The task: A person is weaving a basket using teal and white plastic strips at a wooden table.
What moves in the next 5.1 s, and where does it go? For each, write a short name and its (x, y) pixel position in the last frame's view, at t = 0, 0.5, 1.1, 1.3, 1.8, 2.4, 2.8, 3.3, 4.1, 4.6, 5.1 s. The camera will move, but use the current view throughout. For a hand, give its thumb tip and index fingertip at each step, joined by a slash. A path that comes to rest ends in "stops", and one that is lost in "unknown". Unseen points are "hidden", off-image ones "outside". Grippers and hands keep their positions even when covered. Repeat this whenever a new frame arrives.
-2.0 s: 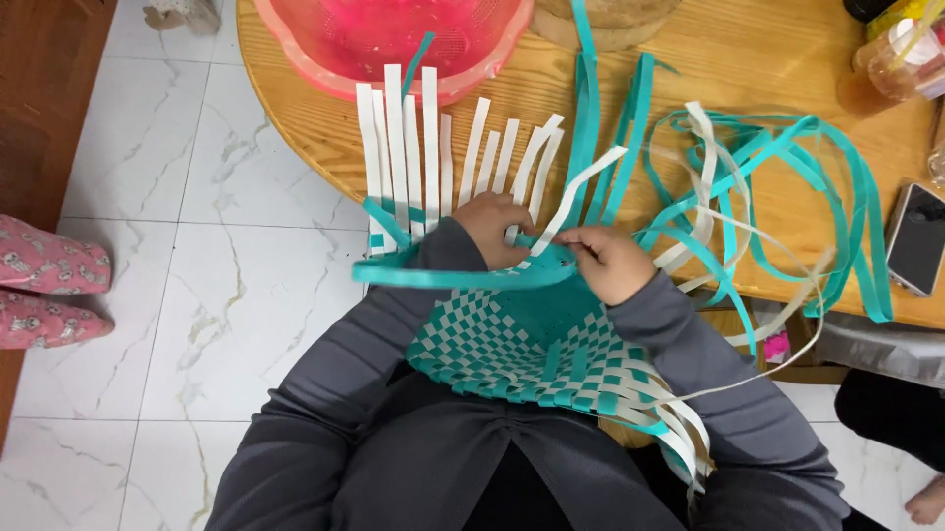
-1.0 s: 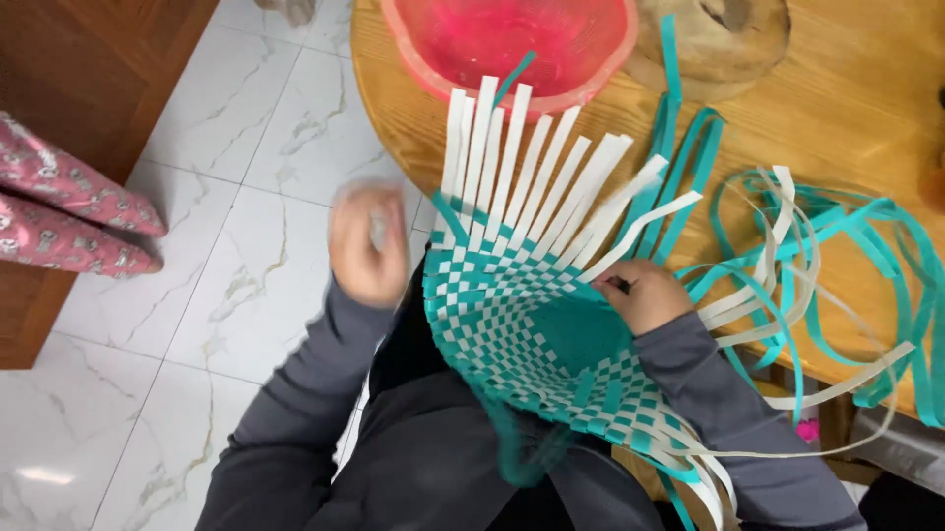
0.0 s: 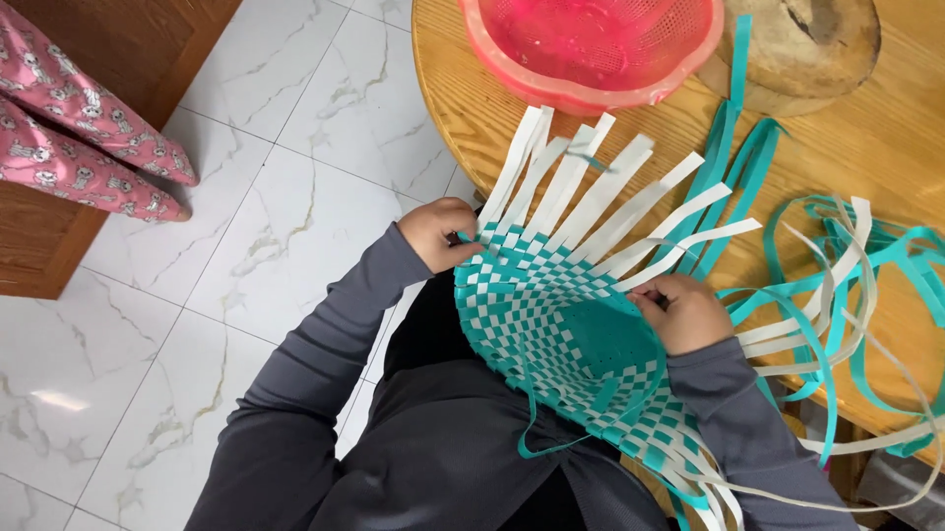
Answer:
left hand: (482, 247)/(470, 239) (476, 234)/(483, 221) (481, 211)/(472, 177) (480, 208)/(473, 192) (481, 222)/(475, 193) (471, 231)/(471, 205) (467, 227)/(468, 200) (466, 234)/(469, 206) (468, 228)/(468, 229) (480, 225)/(468, 232) (470, 231)/(455, 227)

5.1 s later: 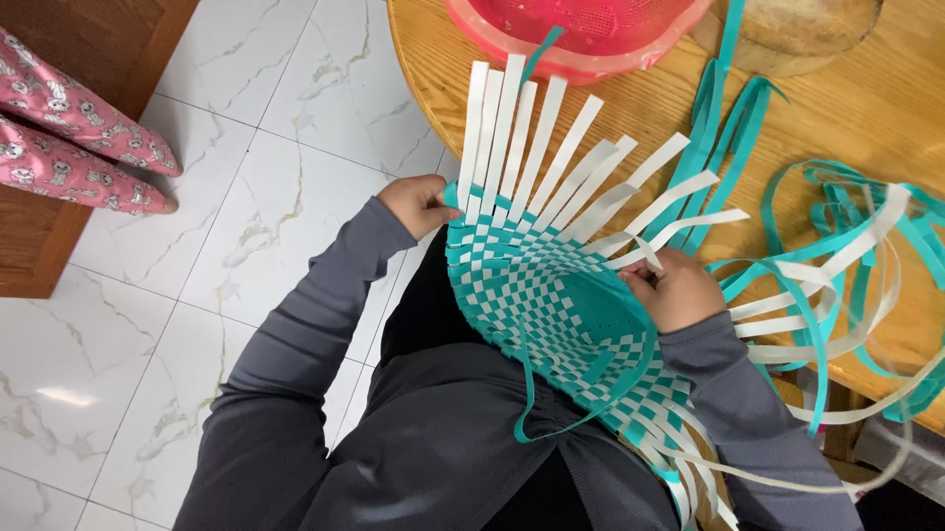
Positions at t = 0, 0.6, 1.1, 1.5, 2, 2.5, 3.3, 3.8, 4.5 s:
left hand: (457, 213)/(441, 209) (462, 237)/(443, 178) (466, 252)/(450, 188) (467, 245)/(445, 191) (458, 240)/(449, 188) (458, 241)/(447, 191) (467, 243)/(449, 197) (474, 239)/(450, 194) (484, 248)/(464, 198)

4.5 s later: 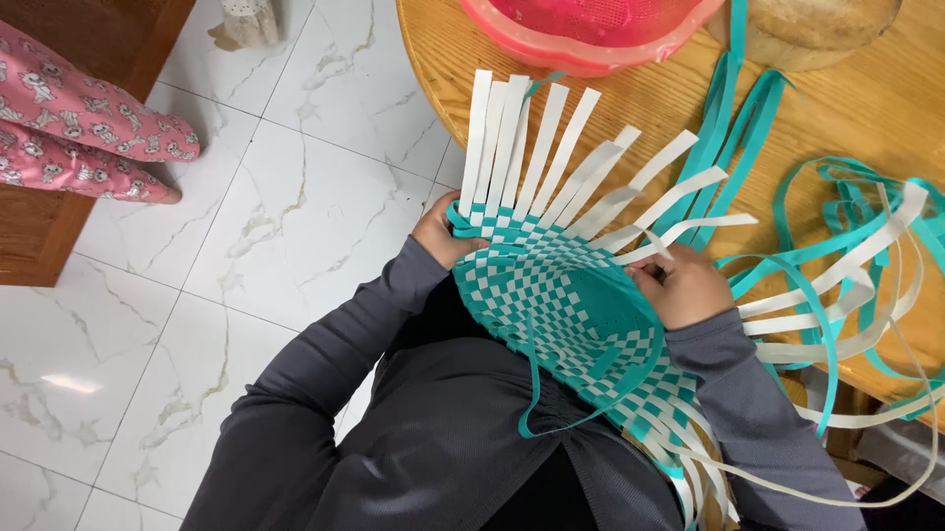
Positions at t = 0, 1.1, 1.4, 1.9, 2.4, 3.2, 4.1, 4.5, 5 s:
left hand: (488, 243)/(469, 191) (474, 232)/(436, 178) (479, 233)/(490, 232) (503, 216)/(498, 220) (497, 220)/(497, 215) (481, 236)/(471, 242) (464, 233)/(448, 198) (475, 235)/(459, 195) (476, 215)/(470, 190)
right hand: (631, 273)/(642, 271) (627, 267)/(649, 270) (629, 269)/(649, 270) (640, 269)/(648, 271) (638, 271)/(643, 272) (635, 276)/(645, 278) (634, 275)/(647, 277) (636, 276)/(641, 276) (650, 272)/(658, 279)

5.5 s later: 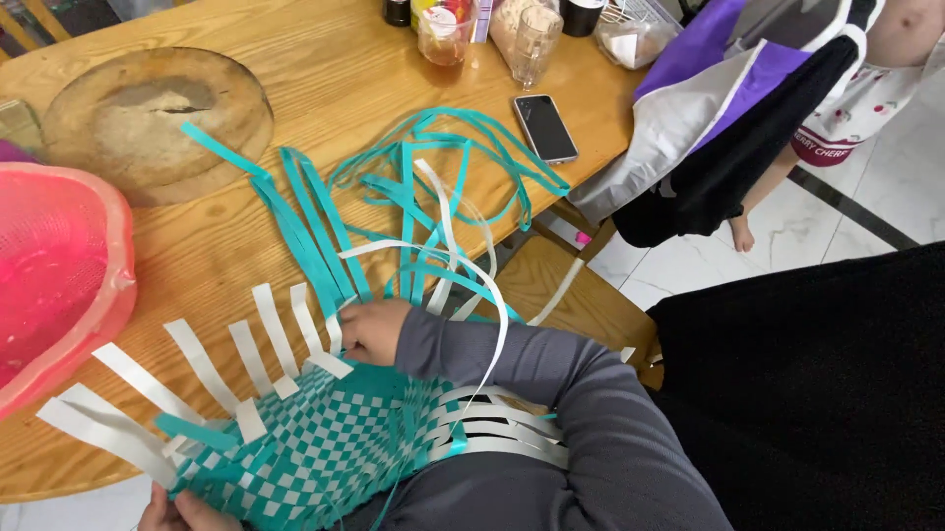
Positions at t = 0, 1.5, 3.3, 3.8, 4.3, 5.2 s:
teal and white woven basket: (328, 442) (332, 441) (306, 424) (285, 467) (267, 475) (286, 473)
left hand: (176, 488)/(156, 491) (220, 491)/(162, 490) unknown
right hand: (345, 356)/(354, 352) (344, 362)/(351, 361) (310, 365)/(324, 353) (298, 378)/(306, 363) (290, 382)/(298, 372) (293, 387)/(298, 377)

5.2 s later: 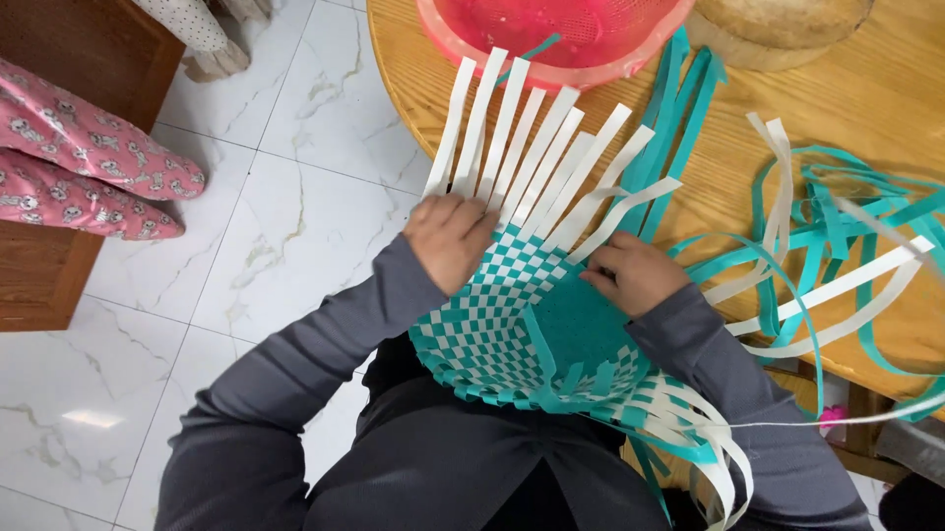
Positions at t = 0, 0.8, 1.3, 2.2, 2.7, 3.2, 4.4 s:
left hand: (498, 226)/(498, 214) (603, 282)/(601, 283) (598, 267)/(596, 260) (598, 265)/(586, 260) (594, 261)/(592, 257) (599, 252)/(587, 243) (604, 273)/(605, 267)
right hand: (586, 272)/(595, 269) (594, 266)/(611, 272) (639, 251)/(631, 223) (625, 295)/(637, 306) (645, 273)/(684, 258) (655, 333)/(650, 330) (647, 252)/(674, 207)

